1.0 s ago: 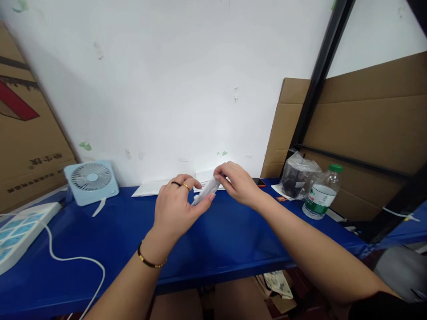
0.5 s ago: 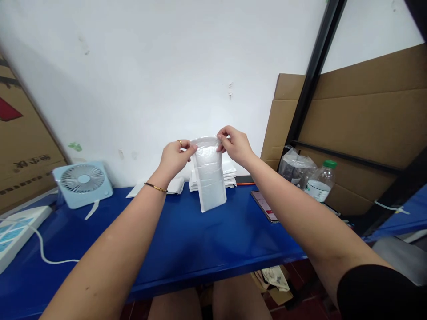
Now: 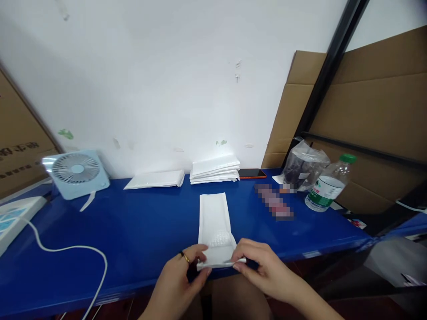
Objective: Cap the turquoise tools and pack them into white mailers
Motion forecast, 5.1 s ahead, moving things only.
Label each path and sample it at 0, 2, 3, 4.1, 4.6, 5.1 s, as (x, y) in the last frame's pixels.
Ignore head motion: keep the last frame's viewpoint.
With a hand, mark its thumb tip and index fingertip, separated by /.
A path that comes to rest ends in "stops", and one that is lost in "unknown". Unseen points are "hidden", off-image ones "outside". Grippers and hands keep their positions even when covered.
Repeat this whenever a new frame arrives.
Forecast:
small white bubble mailer: (216, 230) (213, 163) stops
long white plastic bag: hidden hidden (167, 189) (131, 173) (139, 179) (143, 221)
left hand: (204, 267)/(209, 249) (175, 240)/(175, 231) (180, 183)/(183, 176) (160, 171)/(155, 161) (143, 171)/(147, 167) (180, 210)/(169, 189)
right hand: (239, 264)/(236, 268) (230, 151)/(232, 153) (226, 204)/(213, 201) (238, 186)/(236, 193) (234, 190)/(232, 193) (255, 227)/(241, 196)

